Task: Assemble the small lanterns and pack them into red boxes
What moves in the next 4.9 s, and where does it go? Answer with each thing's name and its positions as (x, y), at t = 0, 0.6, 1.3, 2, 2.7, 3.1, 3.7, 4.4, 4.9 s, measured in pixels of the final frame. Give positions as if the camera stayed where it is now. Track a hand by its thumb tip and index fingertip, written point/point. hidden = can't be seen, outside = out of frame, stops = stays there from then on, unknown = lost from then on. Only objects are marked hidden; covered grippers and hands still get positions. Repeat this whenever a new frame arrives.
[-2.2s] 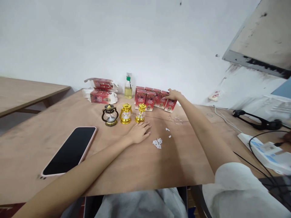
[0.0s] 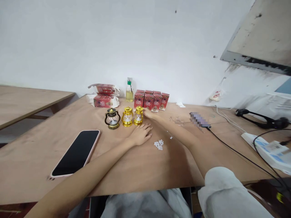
small gold lantern: (139, 116) (138, 116) (138, 116) (149, 114) (154, 129) (136, 129) (135, 131) (138, 126) (141, 127)
left hand: (152, 134)/(152, 128) (152, 134)/(153, 128) (147, 135)/(151, 132) (147, 136)/(151, 134) (156, 140)/(151, 117) (143, 127)/(138, 117) (142, 128)/(139, 118) (145, 128)/(142, 120) (145, 129)/(143, 121)
right hand: (139, 112)/(136, 111) (145, 112)/(144, 109) (155, 121)/(155, 113) (149, 109)/(153, 106) (160, 121)/(156, 122) (151, 131)/(151, 124) (155, 135)/(151, 128) (145, 139)/(142, 138) (146, 136)/(145, 136)

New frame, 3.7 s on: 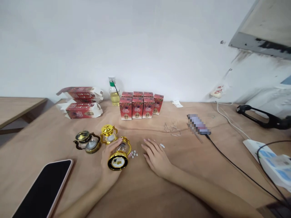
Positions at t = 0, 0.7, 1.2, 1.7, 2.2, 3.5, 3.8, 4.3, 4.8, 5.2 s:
small gold lantern: (120, 156) (124, 148) (127, 148) (125, 148) (130, 154) (130, 152) (132, 154) (132, 153) (129, 148) (129, 149)
silver button battery: hidden hidden hidden hidden (141, 152) (147, 146) (137, 166) (134, 164) hidden hidden
left hand: (128, 153)/(122, 142) (131, 154)/(126, 144) (131, 156)/(128, 145) (127, 155)/(126, 144) (132, 160)/(130, 153) (132, 159)/(131, 151) (136, 162)/(134, 154) (136, 160)/(135, 152) (132, 155)/(129, 147) (133, 156)/(129, 149)
right hand: (146, 155)/(141, 146) (134, 161)/(131, 158) (136, 156)/(135, 154) (137, 160)/(137, 158) (136, 158)/(139, 155) (147, 146)/(150, 145) (138, 166)/(144, 165) (139, 164)/(134, 159) (141, 152)/(144, 152) (140, 165)/(143, 155)

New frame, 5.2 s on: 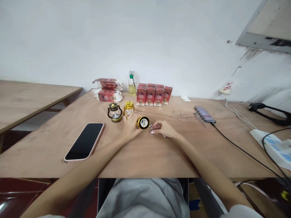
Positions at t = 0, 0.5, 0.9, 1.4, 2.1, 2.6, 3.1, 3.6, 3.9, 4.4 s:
silver button battery: hidden (152, 133) (153, 131) (151, 123) (151, 123) hidden hidden hidden hidden hidden
silver button battery: hidden hidden hidden hidden hidden (151, 136) (151, 133) (159, 116) (153, 121) (150, 155)
right hand: (150, 133)/(153, 129) (152, 135)/(154, 133) (152, 131)/(154, 133) (153, 124)/(153, 125) (153, 122)/(153, 125) (150, 137)/(152, 134) (150, 133)/(152, 134) (160, 115)/(161, 119) (155, 122)/(158, 121) (157, 124)/(155, 124)

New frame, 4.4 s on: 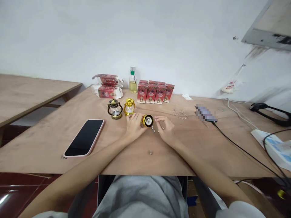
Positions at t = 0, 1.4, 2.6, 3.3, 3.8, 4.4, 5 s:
silver button battery: (151, 153) hidden hidden hidden hidden (152, 121) (150, 121)
right hand: (158, 121)/(156, 122) (173, 192)/(162, 187) (166, 192)/(162, 196) (166, 192)/(166, 190) (160, 209)/(166, 213) (152, 120)/(152, 118) (153, 122)/(150, 123)

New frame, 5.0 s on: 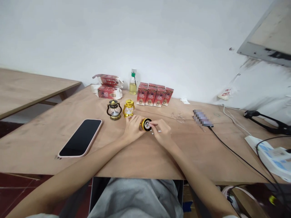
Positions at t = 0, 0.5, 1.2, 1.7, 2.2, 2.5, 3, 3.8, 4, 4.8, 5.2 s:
right hand: (152, 125)/(149, 126) (152, 124)/(151, 125) (149, 128)/(151, 122) (151, 125)/(151, 125) (150, 125)/(151, 126) (150, 126)/(150, 126) (149, 126)/(151, 126) (150, 125)/(154, 123) (150, 125)/(153, 122) (163, 137)/(164, 131) (163, 135)/(164, 133)

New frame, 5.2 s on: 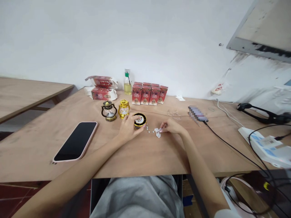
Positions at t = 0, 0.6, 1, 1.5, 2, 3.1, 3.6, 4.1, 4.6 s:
small gold lantern: (139, 121) (140, 121) (140, 121) (140, 122) (141, 122) (141, 124) (141, 125) (141, 125) (142, 127)
small white battery cover: (161, 130) (156, 118) (154, 118) (154, 116) (153, 117) (144, 126) (144, 125) (144, 126) (144, 128)
left hand: (144, 124)/(140, 118) (144, 125)/(141, 118) (144, 125)/(140, 119) (144, 125)/(141, 118) (143, 126)/(141, 120) (145, 126)/(142, 119) (145, 126)/(143, 120) (145, 127)/(143, 120) (144, 127)/(147, 119)
right hand: (160, 133)/(161, 131) (156, 118)/(158, 117) (153, 119)/(154, 119) (155, 117)/(153, 117) (154, 118)/(153, 117) (145, 129)/(142, 130) (146, 129)/(144, 131) (144, 128)/(147, 121) (141, 131)/(146, 123)

